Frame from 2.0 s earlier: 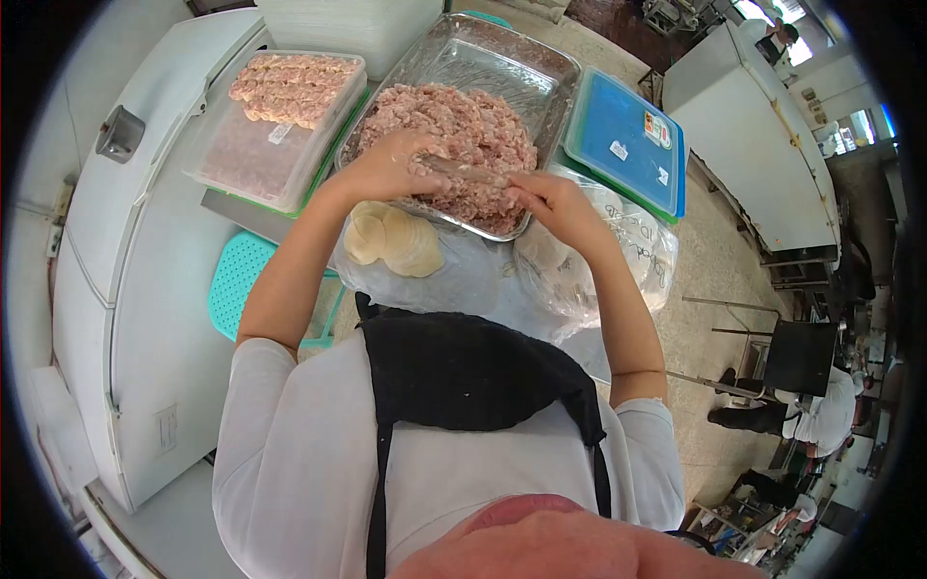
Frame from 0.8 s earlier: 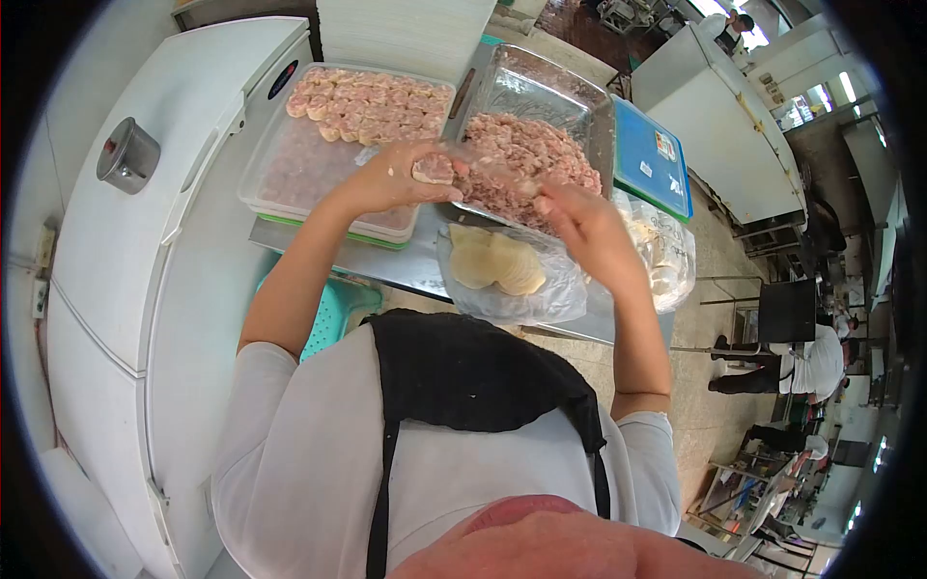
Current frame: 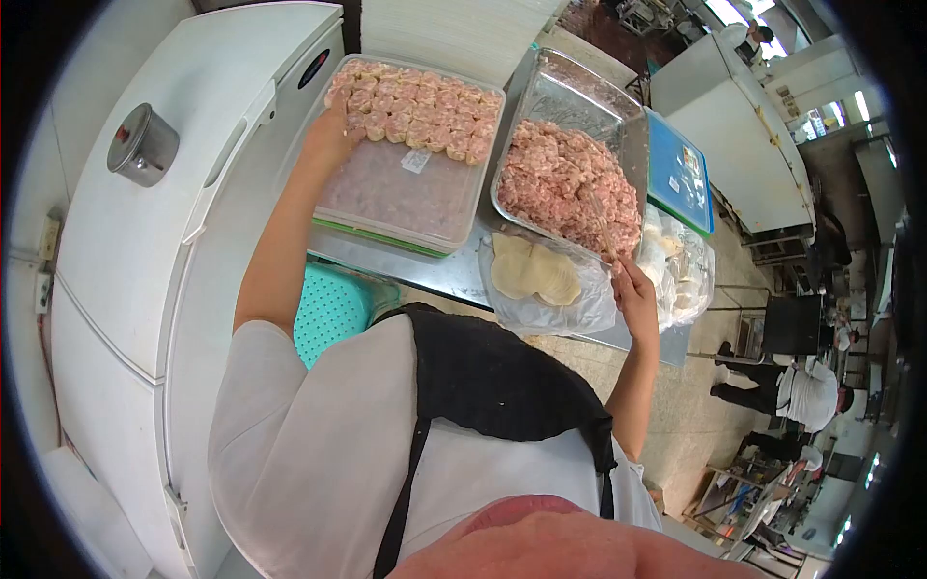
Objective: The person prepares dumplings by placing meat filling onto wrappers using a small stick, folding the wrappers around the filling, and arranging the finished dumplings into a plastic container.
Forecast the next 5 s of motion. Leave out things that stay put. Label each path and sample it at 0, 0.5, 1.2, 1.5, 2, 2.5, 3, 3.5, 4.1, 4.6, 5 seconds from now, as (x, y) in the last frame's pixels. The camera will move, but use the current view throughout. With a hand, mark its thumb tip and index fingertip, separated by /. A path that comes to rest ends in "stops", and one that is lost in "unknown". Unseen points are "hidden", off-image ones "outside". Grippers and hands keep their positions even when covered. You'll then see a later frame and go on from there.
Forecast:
small flat wooden stick: (608, 240) (621, 256) (622, 260) (612, 255) (604, 250) (543, 226) (618, 189) (615, 219) (601, 183) (596, 184) (609, 198)
round dumpling wrapper: hidden hidden (549, 259) (572, 249) (503, 207) (459, 181) (585, 180) (594, 166) (575, 174) (571, 162) (585, 172)
left hand: (360, 129)/(340, 92) (423, 149)/(425, 101) (560, 265)/(554, 261) (565, 242)/(565, 240) (494, 194)/(489, 180) (452, 170)/(450, 158) (564, 139)/(587, 146) (590, 154)/(592, 150) (571, 152)/(572, 150) (560, 135)/(575, 137) (576, 135)/(591, 144)
right hand: (616, 261)/(605, 255) (649, 255)/(655, 260) (642, 264)/(640, 264) (630, 262)/(630, 262) (622, 260)/(621, 262) (563, 231)/(565, 234) (634, 199)/(627, 190) (634, 227)/(624, 244) (626, 215)/(627, 203) (619, 220)/(617, 207) (637, 230)/(636, 220)

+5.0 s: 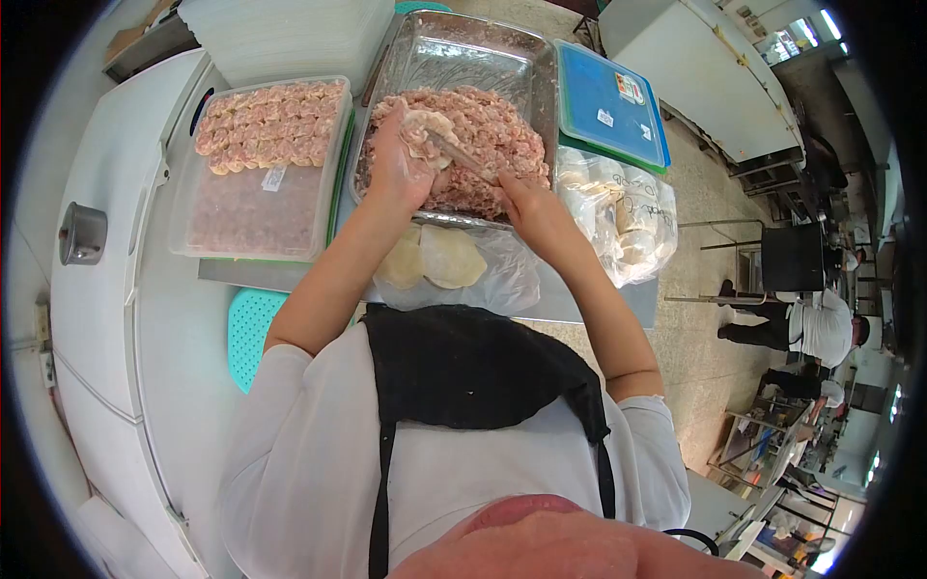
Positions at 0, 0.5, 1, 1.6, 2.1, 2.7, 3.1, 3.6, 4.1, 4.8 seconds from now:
small flat wooden stick: (463, 158) (535, 148) (524, 185) (540, 147) (551, 138) (524, 172) (526, 195) (460, 170) (429, 182) (450, 203)
round dumpling wrapper: (426, 136) (466, 134) (499, 178) (475, 142) (482, 149) (484, 163) (482, 189) (369, 188) (236, 190) (195, 171)
left hand: (396, 100)/(429, 101) (459, 111)/(459, 98) (516, 202)/(514, 170) (473, 124)/(486, 127) (498, 158)/(478, 101) (514, 189)/(500, 152) (510, 224)/(512, 172) (403, 203)/(389, 159) (249, 207)/(243, 178) (197, 176)/(190, 149)
right hand: (510, 186)/(511, 174) (568, 173)/(560, 158) (566, 198)/(551, 190) (578, 172)/(573, 158) (581, 164)/(578, 149) (575, 192)/(570, 172) (582, 217)/(568, 195) (518, 202)/(514, 178) (461, 214)/(462, 191) (459, 238)/(462, 230)

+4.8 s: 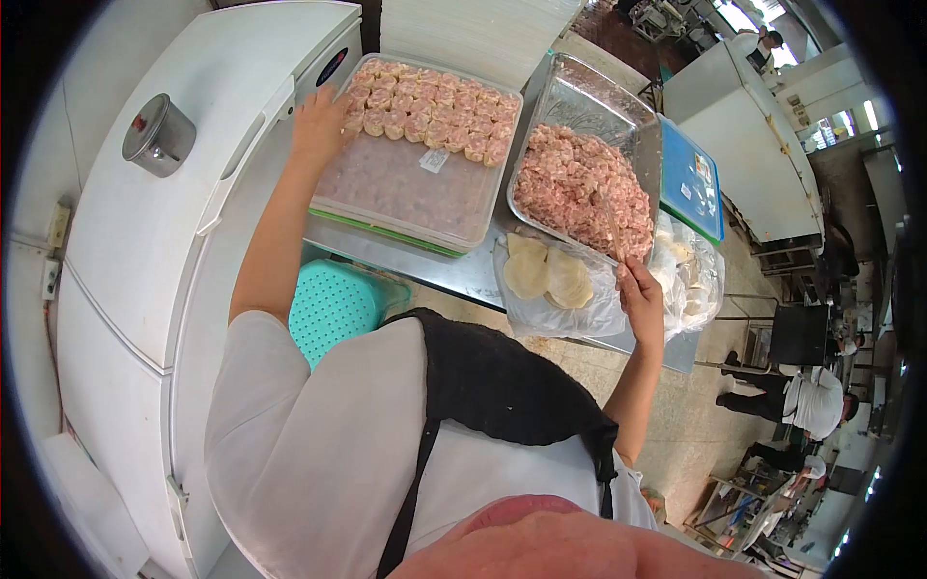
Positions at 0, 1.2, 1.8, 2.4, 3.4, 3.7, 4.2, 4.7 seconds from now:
small flat wooden stick: (614, 236) (651, 250) (632, 243) (633, 255) (612, 208) (619, 217) (641, 225) (651, 227)
round dumpling wrapper: hidden hidden (555, 262) (578, 247) (552, 188) (582, 184) (598, 189) (618, 201)
left hand: (346, 125)/(347, 94) (406, 134)/(408, 96) (573, 275)/(573, 267) (575, 225)/(577, 218) (523, 146)/(557, 152) (553, 142)/(580, 152) (578, 146)/(594, 154) (612, 162)/(625, 174)
right hand: (620, 265)/(615, 259) (679, 252)/(689, 261) (648, 249)/(648, 250) (651, 264)/(650, 262) (630, 216)/(621, 207) (637, 237)/(635, 231) (660, 250)/(661, 247) (677, 247)/(673, 235)

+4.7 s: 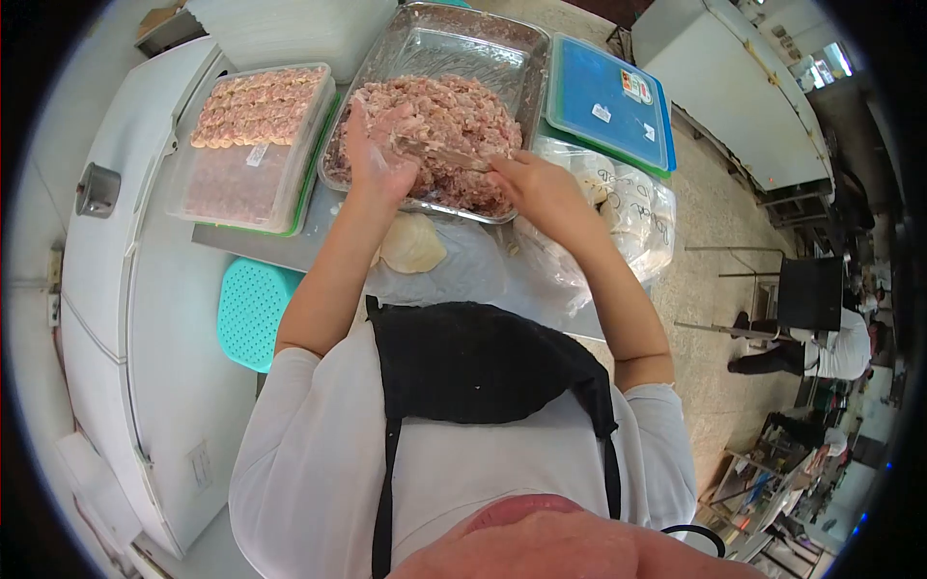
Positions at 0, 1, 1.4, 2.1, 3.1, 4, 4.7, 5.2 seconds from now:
small flat wooden stick: (446, 155) (491, 161) (473, 171) (359, 178) (447, 140) (710, 254) (676, 240) (679, 227)
round dumpling wrapper: (397, 138) (415, 146) (427, 162) (334, 164) (251, 139) (258, 153) (266, 146) (267, 150)
left hand: (359, 97)/(405, 102) (427, 167)/(419, 127) (447, 182)/(441, 157) (353, 189)/(362, 146) (265, 153)/(260, 122) (256, 170)/(242, 128) (257, 154)/(245, 136) (249, 149)/(242, 140)
right hand: (499, 172)/(498, 159) (533, 173)/(529, 159) (509, 192)/(502, 177) (408, 201)/(409, 184) (470, 180)/(476, 160) (698, 260)/(693, 259) (668, 249)/(661, 252) (671, 236)/(670, 237)

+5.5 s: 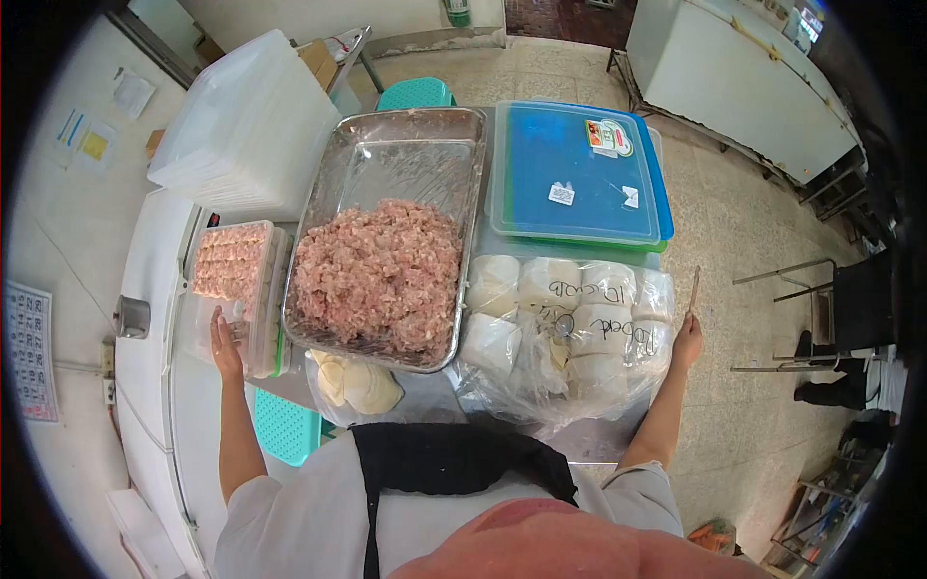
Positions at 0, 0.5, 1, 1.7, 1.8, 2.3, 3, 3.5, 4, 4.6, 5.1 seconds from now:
small flat wooden stick: (694, 291) (698, 276) (673, 284) (723, 345) (719, 350) (780, 334) (372, 330) (380, 349) (370, 354) (384, 344) (322, 349)
round dumpling wrapper: hidden hidden hidden hidden hidden hidden hidden (351, 389) (336, 378) (282, 352) (230, 331)
left hand: (221, 315)/(221, 302) (218, 317)/(216, 306) (216, 315)/(215, 304) (218, 318)/(213, 305) (219, 320)/(211, 306) (232, 316)/(219, 289) (228, 346)/(227, 335) (345, 388)/(350, 378) (341, 382)/(343, 369) (266, 344)/(275, 336) (212, 323)/(221, 308)
right hand: (690, 311)/(691, 310) (693, 297)/(695, 297) (675, 303)/(675, 302) (708, 355)/(704, 346) (706, 359)/(700, 350) (745, 353)/(740, 330) (384, 327)/(404, 329) (394, 361)/(403, 360) (391, 358)/(400, 356) (398, 341)/(412, 341) (336, 356)/(346, 357)

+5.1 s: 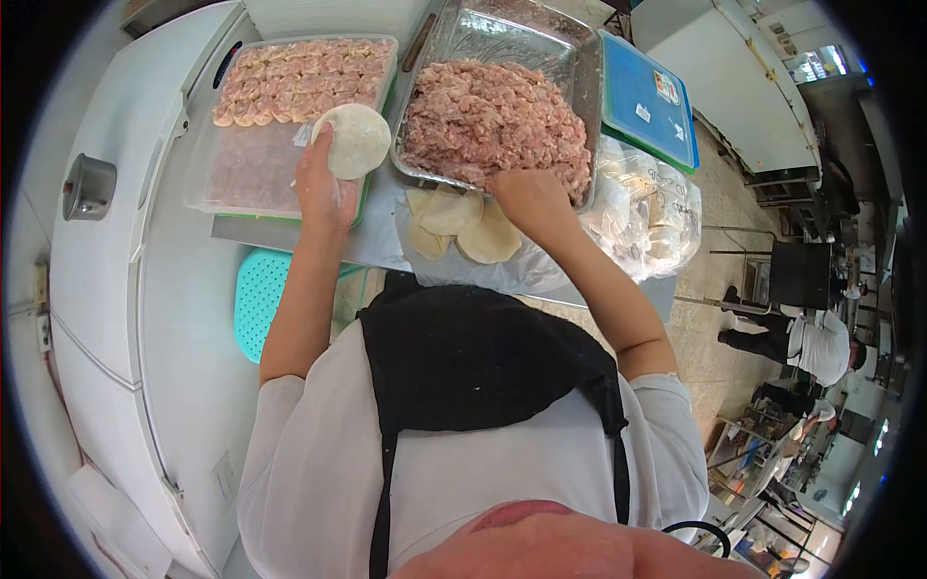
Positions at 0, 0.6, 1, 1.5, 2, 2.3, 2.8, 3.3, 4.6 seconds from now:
small flat wooden stick: (475, 179) (502, 138) (524, 143) (506, 167) (449, 156) (477, 143) (505, 133) (577, 142) (566, 161)
round dumpling wrapper: (350, 140) (393, 124) (498, 118) (413, 110) (370, 121) (390, 114) (467, 102) (536, 128) (527, 150)
left hand: (329, 123)/(336, 110) (364, 103)/(380, 90) (448, 77)/(499, 79) (375, 88)/(394, 76) (320, 107)/(345, 91) (347, 90)/(377, 78) (435, 57)/(480, 67) (553, 150)/(557, 98) (552, 178)/(535, 128)
right hand: (504, 186)/(508, 190) (514, 151)/(516, 158) (569, 175)/(571, 169) (546, 168)/(558, 176) (474, 160)/(481, 164) (511, 150)/(512, 159) (561, 165)/(559, 144) (626, 174)/(612, 160) (614, 188)/(610, 166)

